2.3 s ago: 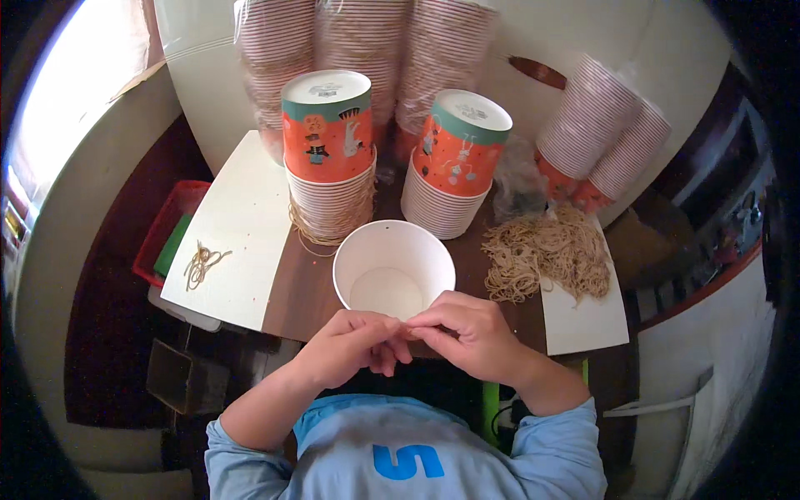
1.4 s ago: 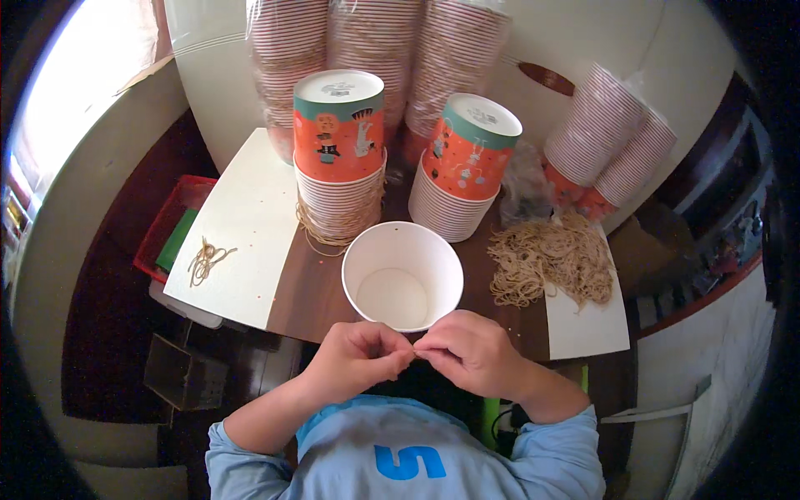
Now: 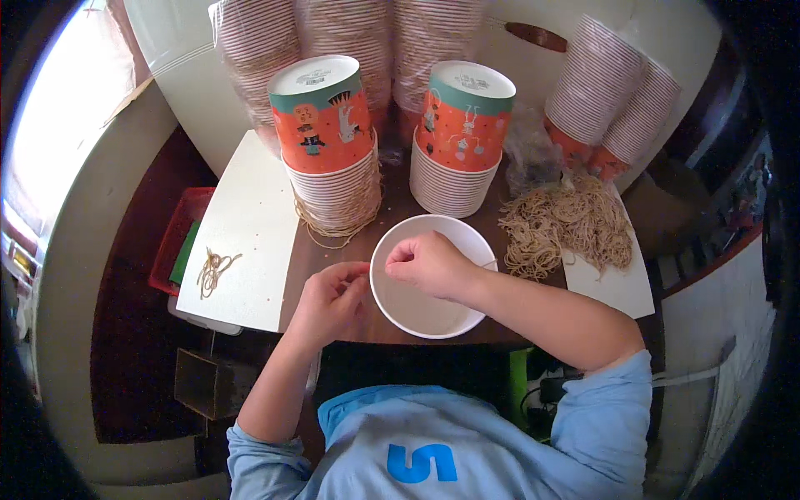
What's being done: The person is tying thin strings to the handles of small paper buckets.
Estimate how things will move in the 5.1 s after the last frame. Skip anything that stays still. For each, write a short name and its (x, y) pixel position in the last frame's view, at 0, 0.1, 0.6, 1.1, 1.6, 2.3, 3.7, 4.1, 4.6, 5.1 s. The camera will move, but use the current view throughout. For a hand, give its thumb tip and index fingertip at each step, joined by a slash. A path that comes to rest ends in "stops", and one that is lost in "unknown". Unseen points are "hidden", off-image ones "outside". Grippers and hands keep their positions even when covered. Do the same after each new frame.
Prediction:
orange paper bucket with white interior: (432, 278) (432, 278) (432, 278) (432, 278) (423, 272) (407, 253) (361, 241) (343, 250) stops
thin tan string: (482, 265) (482, 264) (481, 261) (475, 257) (387, 299) (383, 329) (371, 302) (365, 310) (365, 318) (366, 319)
left hand: (365, 278)/(369, 271) (366, 277)/(369, 270) (364, 279)/(369, 268) (364, 279)/(368, 267) (337, 314)/(345, 322) (378, 340)/(379, 340) (364, 311)/(371, 312) (362, 316)/(369, 319) (361, 322)/(365, 322) (361, 324)/(357, 323)
right hand: (388, 271)/(391, 272) (388, 270)/(391, 270) (385, 268)/(389, 271) (379, 268)/(387, 274) (426, 352)/(427, 329) (387, 345)/(388, 337) (378, 306)/(377, 300) (373, 307)/(368, 305) (379, 313)/(379, 307) (378, 314)/(381, 311)

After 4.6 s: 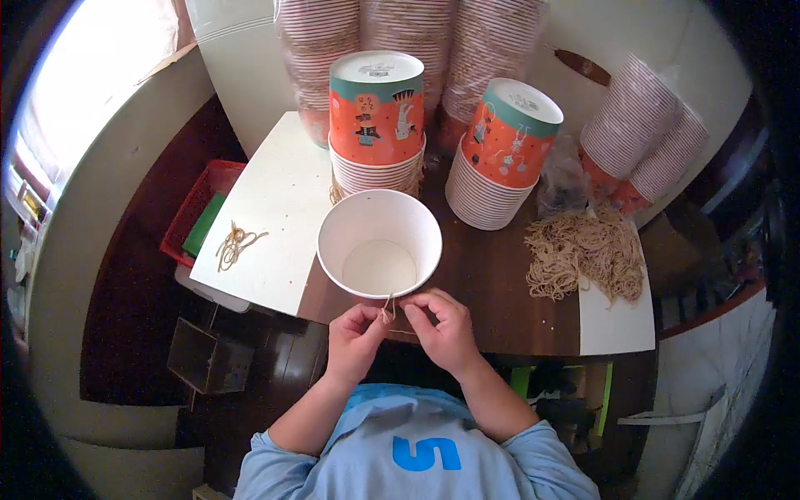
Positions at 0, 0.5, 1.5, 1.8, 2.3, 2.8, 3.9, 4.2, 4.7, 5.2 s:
orange paper bucket with white interior: (380, 245) (380, 244) (380, 247) (380, 247) (379, 247) (370, 248) (459, 261) (467, 250) stops
thin tan string: (391, 312) (392, 314) (391, 314) (391, 312) (385, 311) (391, 314) (411, 319) (438, 308) (460, 315) (476, 314)
left hand: (387, 316)/(390, 317) (386, 319)/(382, 317) (388, 325)/(380, 316) (388, 324)/(386, 312) (369, 317)/(368, 315) (370, 321)/(376, 320) (304, 341)/(315, 337) (346, 346)/(358, 329) (388, 331)/(411, 319) (400, 349)/(411, 355)
right hand: (407, 310)/(408, 304) (405, 311)/(409, 308) (402, 309)/(390, 311) (400, 309)/(388, 310) (403, 305)/(393, 304) (409, 307)/(417, 295) (515, 288)/(514, 279) (504, 283)/(512, 246) (421, 345)/(420, 331) (443, 343)/(445, 338)

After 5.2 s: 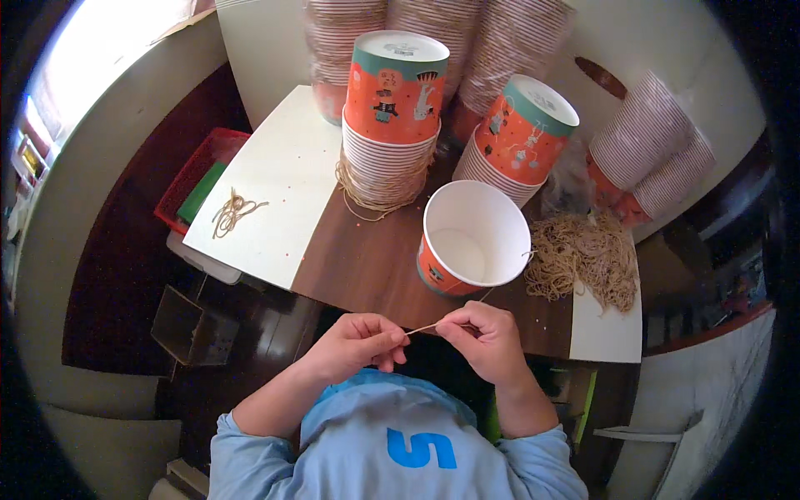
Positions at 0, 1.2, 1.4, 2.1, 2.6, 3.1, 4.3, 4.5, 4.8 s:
orange paper bucket with white interior: (474, 239) (474, 239) (474, 239) (474, 239) (474, 239) (467, 245) (454, 263) (452, 264) (445, 262)
thin tan string: (476, 304) (486, 277) (486, 274) (484, 275) (484, 275) (442, 260) (415, 308) (412, 315) (403, 313)
left hand: (397, 332)/(407, 340) (401, 210)/(405, 206) (406, 208)/(410, 204) (408, 210)/(413, 205) (412, 211)/(419, 204) (387, 307)/(390, 307) (404, 321)/(398, 313) (396, 321)/(393, 312) (396, 325)/(390, 320)
right hand: (441, 330)/(443, 325) (444, 214)/(444, 214) (439, 212)/(441, 212) (439, 209)/(441, 210) (431, 209)/(433, 212) (451, 301)/(451, 267) (427, 313)/(430, 304) (427, 332)/(433, 329) (424, 336)/(426, 330)

